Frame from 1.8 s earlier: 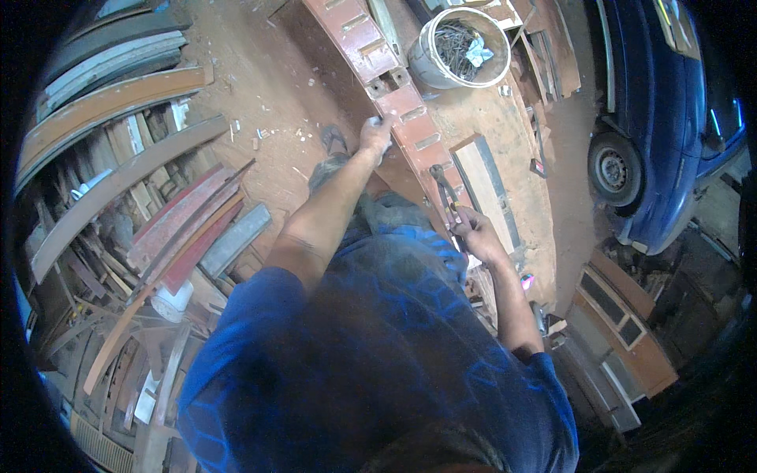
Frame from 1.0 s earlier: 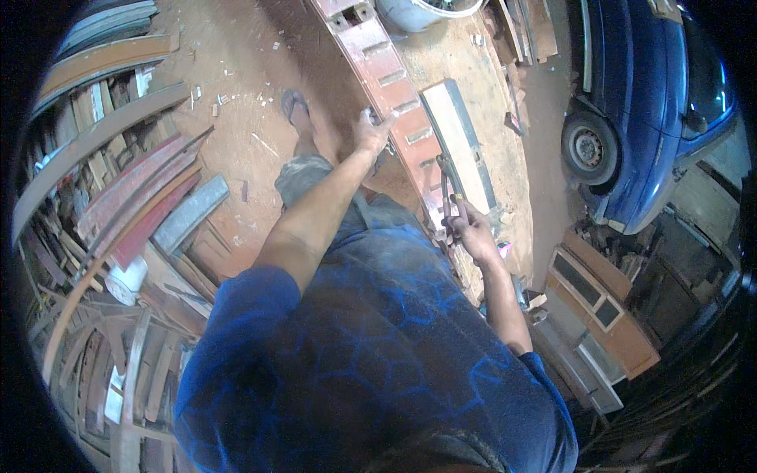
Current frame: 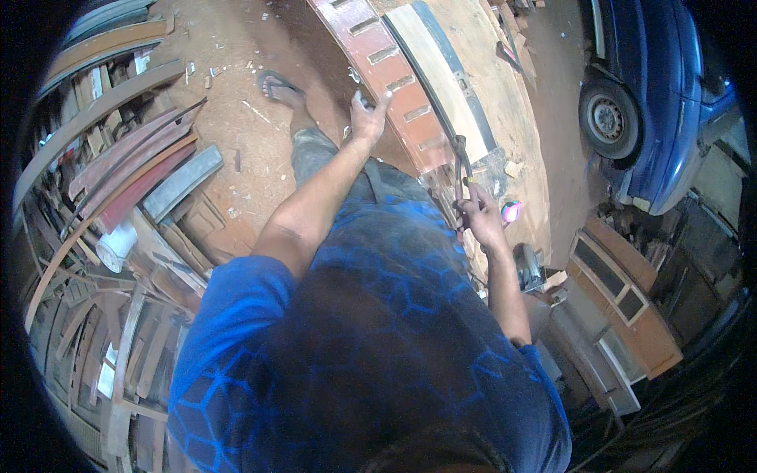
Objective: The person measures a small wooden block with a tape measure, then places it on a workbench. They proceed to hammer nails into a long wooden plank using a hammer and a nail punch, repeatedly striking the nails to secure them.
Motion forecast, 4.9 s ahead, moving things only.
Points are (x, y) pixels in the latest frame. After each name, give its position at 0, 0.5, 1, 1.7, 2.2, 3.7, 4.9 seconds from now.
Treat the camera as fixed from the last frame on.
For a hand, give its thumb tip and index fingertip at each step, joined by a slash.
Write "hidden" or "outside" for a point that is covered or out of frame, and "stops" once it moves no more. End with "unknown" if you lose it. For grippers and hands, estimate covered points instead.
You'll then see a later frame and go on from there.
long reddish slotted wooden plank: (373, 45) (376, 46) (340, 8) outside (325, 72) (343, 29) (333, 9)
metal pincers: (464, 175) (459, 192) (500, 165) (493, 167) stops
small white-painted metal latch piece: hidden hidden hidden hidden (305, 70) (373, 64) (356, 30)
left hand: (391, 94)/(357, 94) (415, 156)/(404, 139) (278, 131)/(282, 136) (247, 204)/(249, 209) (298, 72)/(288, 64) (417, 104)/(391, 94) (376, 26)/(328, 16)
right hand: (462, 203)/(466, 183) (458, 217)/(460, 199) (495, 188)/(505, 172) (410, 175)/(445, 141) (363, 234)/(391, 177) (425, 172)/(434, 129) outside

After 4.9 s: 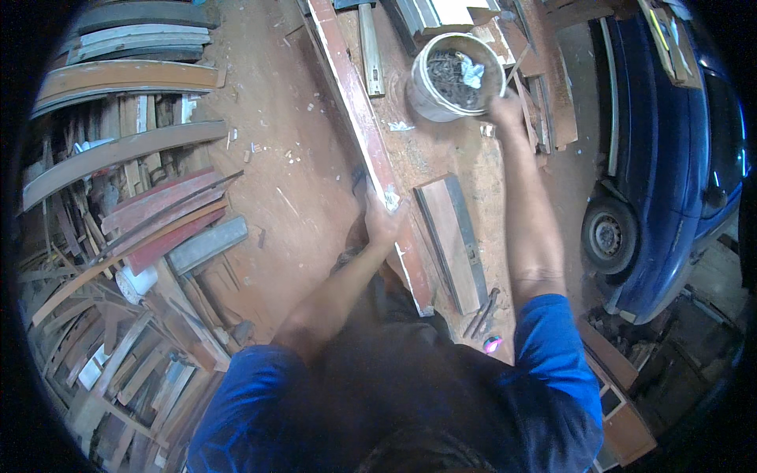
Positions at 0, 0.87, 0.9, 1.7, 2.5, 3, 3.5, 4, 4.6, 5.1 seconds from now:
long reddish slotted wooden plank: (374, 154) (370, 150) (371, 150) (371, 148) (379, 166) (377, 168) (378, 165) (376, 178) stops
wooden-handled hatchet: (368, 35) (372, 67) (373, 65) (383, 50) (439, 232) (424, 229) (443, 225) (497, 223) (495, 247) (495, 247)
small white-painted metal latch piece: (392, 199) (390, 199) (390, 199) (390, 199) (388, 190) (387, 184) hidden hidden (465, 235) (478, 369)
left hand: (409, 199)/(369, 175) (398, 197)/(370, 179) (396, 195)/(369, 178) (384, 200)/(369, 182) (426, 261)/(398, 241) (428, 260)/(395, 240) (428, 261)/(391, 241) (398, 137)/(396, 133) (465, 247)/(459, 223) (471, 380)/(471, 353)
right hand: (488, 90)/(487, 87) (375, 35)/(387, 37) (372, 32)/(385, 34) (346, 15)/(364, 18) (424, 229)/(401, 205) (410, 228)/(387, 200) (432, 224)/(421, 189) (488, 219)/(501, 199) (484, 261)/(484, 240) (491, 376)/(485, 359)

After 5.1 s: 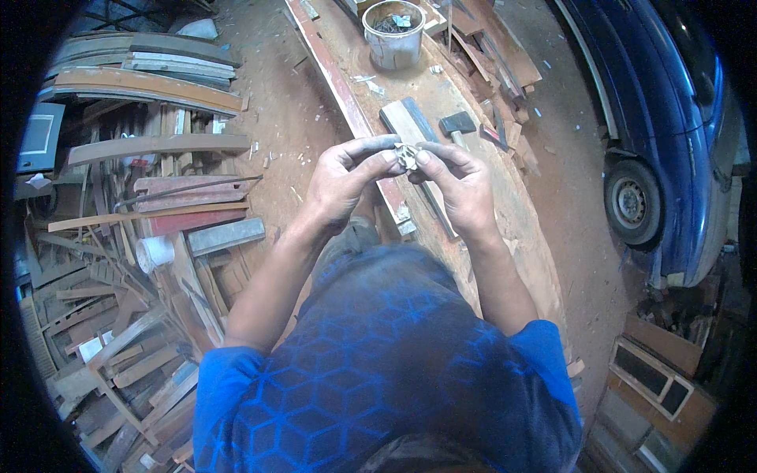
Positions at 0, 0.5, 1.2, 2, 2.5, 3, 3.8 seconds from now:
small white-painted metal latch piece: (406, 156) (418, 191) (420, 190) (451, 194) (503, 136) (495, 166) (402, 162)
small dark metal plate: (415, 174) (426, 210) (433, 198) (468, 220) (498, 204) (500, 185) (433, 72)
left hand: (395, 161)/(395, 143) (410, 200)/(410, 177) (413, 195)/(410, 179) (440, 192)/(442, 183) (495, 127)/(482, 113) (491, 170)/(484, 150) (396, 160)/(400, 160)
right hand: (423, 157)/(414, 148) (438, 185)/(426, 174) (427, 204)/(428, 193) (483, 204)/(474, 200) (502, 203)/(492, 198) (501, 185)/(499, 176) (422, 76)/(423, 68)

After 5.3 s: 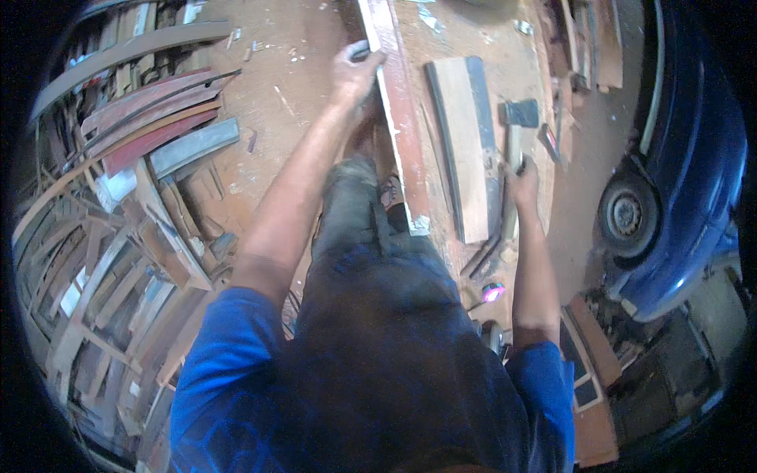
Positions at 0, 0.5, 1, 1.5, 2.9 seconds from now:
long reddish slotted wooden plank: (393, 77) (377, 71) (386, 56) (373, 42) (379, 53)
wooden-handled hatchet: (516, 151) (536, 187) (464, 60) (433, 42) (445, 89)
left hand: (385, 52)/(368, 47) (372, 41)/(357, 38) (409, 86)/(376, 60) (390, 84)/(372, 68) (387, 97)/(381, 81)
right hand: (503, 165)/(518, 153) (526, 222)/(531, 211) (429, 63)/(450, 50) (385, 48)/(403, 31) (426, 95)/(397, 64)

